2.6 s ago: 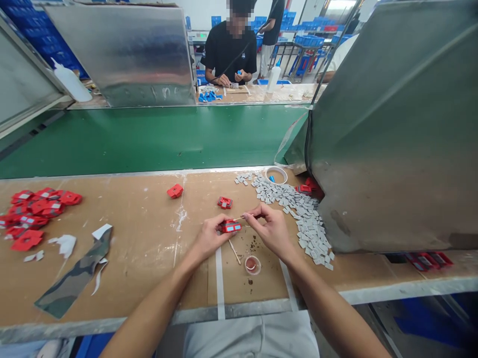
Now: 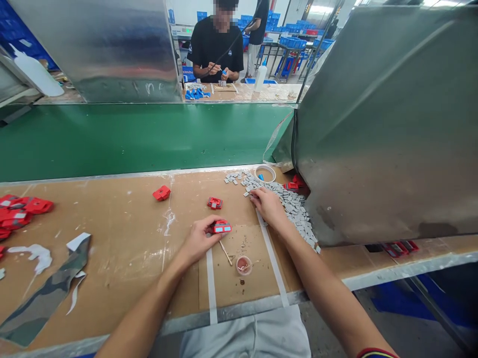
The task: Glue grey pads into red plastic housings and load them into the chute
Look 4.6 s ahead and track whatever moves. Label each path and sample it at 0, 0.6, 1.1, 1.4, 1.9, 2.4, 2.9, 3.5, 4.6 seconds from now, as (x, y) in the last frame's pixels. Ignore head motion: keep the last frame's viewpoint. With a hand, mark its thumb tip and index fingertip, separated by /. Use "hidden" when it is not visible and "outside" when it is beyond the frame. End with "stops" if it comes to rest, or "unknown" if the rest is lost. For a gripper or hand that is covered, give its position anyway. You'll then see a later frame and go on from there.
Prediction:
red plastic housing: (220, 228) (226, 232) (227, 233) (228, 233) (226, 233) (227, 235) (226, 231) (227, 233) (227, 236)
small grey pad: (249, 194) (240, 210) (233, 225) (232, 226) (229, 227) (232, 229) (230, 225) (231, 226) (229, 230)
left hand: (226, 233)/(226, 224) (232, 238)/(229, 228) (232, 239)/(230, 223) (233, 238)/(231, 227) (231, 238)/(230, 227) (226, 239)/(231, 229) (226, 236)/(228, 224) (226, 234)/(230, 225) (216, 233)/(230, 228)
right hand: (253, 199)/(249, 197) (241, 211)/(239, 210) (232, 225)/(231, 226) (231, 226)/(231, 228) (231, 224)/(232, 228) (233, 229)/(234, 236) (232, 226)/(232, 229) stops

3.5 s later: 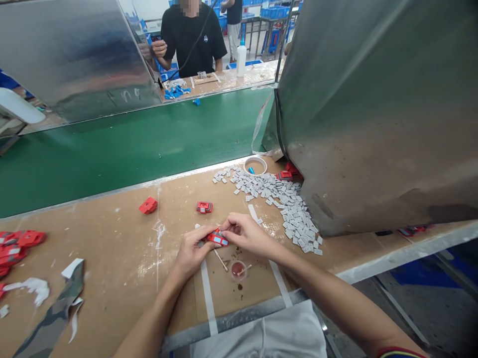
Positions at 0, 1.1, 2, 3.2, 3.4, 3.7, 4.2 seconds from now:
red plastic housing: (217, 239) (215, 245) (216, 232) (216, 228) (214, 228) stops
left hand: (217, 240)/(221, 229) (204, 242)/(217, 235) (215, 237)/(214, 238) (216, 239)/(214, 222) (215, 238)/(213, 219) (215, 239)/(217, 220) (212, 239)/(212, 225)
right hand: (223, 234)/(222, 236) (215, 238)/(218, 237) (217, 239)/(213, 229) (218, 233)/(215, 224) (217, 234)/(214, 223) (219, 234)/(218, 236) (216, 239)/(215, 226)

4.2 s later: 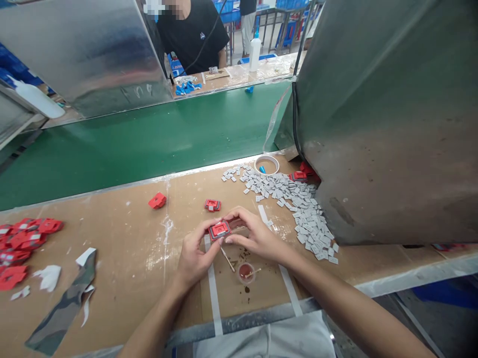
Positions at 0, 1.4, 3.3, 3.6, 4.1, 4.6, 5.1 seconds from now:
red plastic housing: (220, 230) (223, 227) (450, 258) (439, 235) hidden hidden hidden
red plastic housing: (213, 205) (213, 205) (197, 209) (184, 214) (207, 230) (215, 233) (217, 232)
left hand: (220, 239)/(220, 224) (222, 239)/(217, 218) (203, 211)/(200, 202) (181, 203)/(185, 201) (208, 233)/(205, 210) (217, 241)/(217, 222) (222, 240)/(220, 226)
right hand: (225, 239)/(223, 225) (226, 236)/(226, 226) (462, 267)/(454, 267) (437, 236)/(428, 231) (326, 283)/(319, 269) (250, 269)/(248, 271) (254, 264)/(257, 270)

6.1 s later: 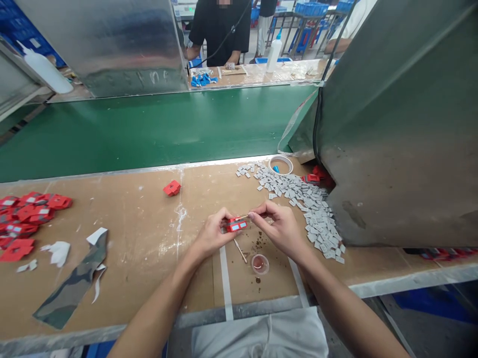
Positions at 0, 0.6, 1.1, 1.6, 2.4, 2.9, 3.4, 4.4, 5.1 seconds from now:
thin wooden glue stick: (243, 217) (243, 217) (246, 217) (263, 265) (267, 264) stops
small grey pad: hidden hidden hidden hidden (279, 193) (253, 207) (249, 214) (243, 218) (242, 221)
left hand: (242, 232)/(234, 224) (242, 232)/(235, 225) (242, 231)/(236, 225) (242, 231)/(239, 223) (241, 228)/(235, 215) (238, 222)/(236, 209) (239, 226)/(236, 212) (241, 230)/(240, 217) (240, 232)/(241, 224)
right hand: (250, 213)/(252, 219) (249, 215)/(250, 222) (259, 215)/(261, 221) (273, 268)/(267, 262) (285, 199)/(278, 197) (259, 207)/(253, 208) (248, 216)/(249, 213) (244, 217)/(243, 219) (245, 224)/(243, 229)

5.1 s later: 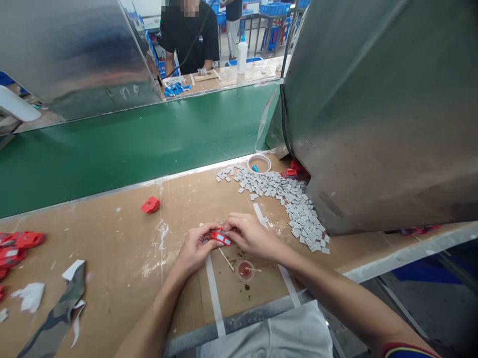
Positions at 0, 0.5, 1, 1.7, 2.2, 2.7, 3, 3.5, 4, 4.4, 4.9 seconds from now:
red plastic housing: (220, 238) (218, 237) (215, 235) (216, 239) (219, 244) (216, 228) (218, 228) (220, 230) (223, 230) (217, 225) (219, 233)
left hand: (223, 242)/(224, 233) (212, 239)/(218, 229) (212, 238)/(216, 227) (212, 238)/(220, 229) (208, 242)/(223, 235) (216, 239)/(216, 230) (214, 235)/(215, 235) (216, 236)/(216, 239) (217, 236)/(218, 240) (216, 236)/(213, 219) (219, 240)/(222, 226)
right hand: (227, 233)/(225, 238) (225, 229)/(224, 231) (224, 232)/(218, 232) (220, 234)/(223, 237) (219, 240)/(224, 241) (217, 239)/(219, 229) (217, 237)/(220, 230) (218, 238)/(222, 232) (222, 238)/(227, 232) (220, 233)/(219, 222) (224, 236)/(214, 229)

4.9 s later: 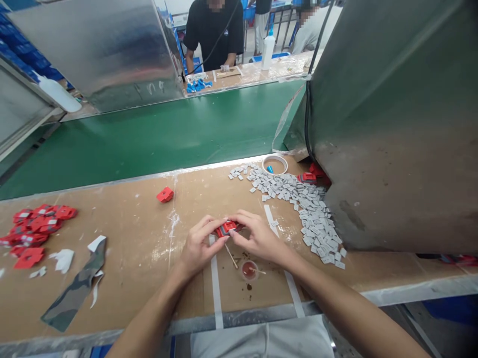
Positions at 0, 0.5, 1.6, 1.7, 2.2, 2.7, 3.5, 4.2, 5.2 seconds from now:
red plastic housing: (226, 228) (226, 231) (233, 221) (232, 220) (475, 296) (460, 249) hidden hidden hidden
red plastic housing: (165, 195) (165, 195) (165, 195) (165, 195) hidden hidden (217, 232) stops
thin wooden glue stick: (258, 271) (258, 271) (258, 271) (258, 271) (258, 271) (258, 271) (252, 275) (260, 265) (219, 223)
left hand: (226, 235)/(230, 222) (226, 237)/(229, 222) (191, 208)/(188, 196) (188, 207)/(185, 195) unknown
right hand: (231, 232)/(222, 224) (229, 233)/(225, 232) (233, 221)/(227, 218) (236, 221)/(229, 217) outside/(465, 288) (462, 251)/(455, 243) (257, 272)/(253, 274) (268, 255)/(270, 253) (226, 222)/(226, 221)

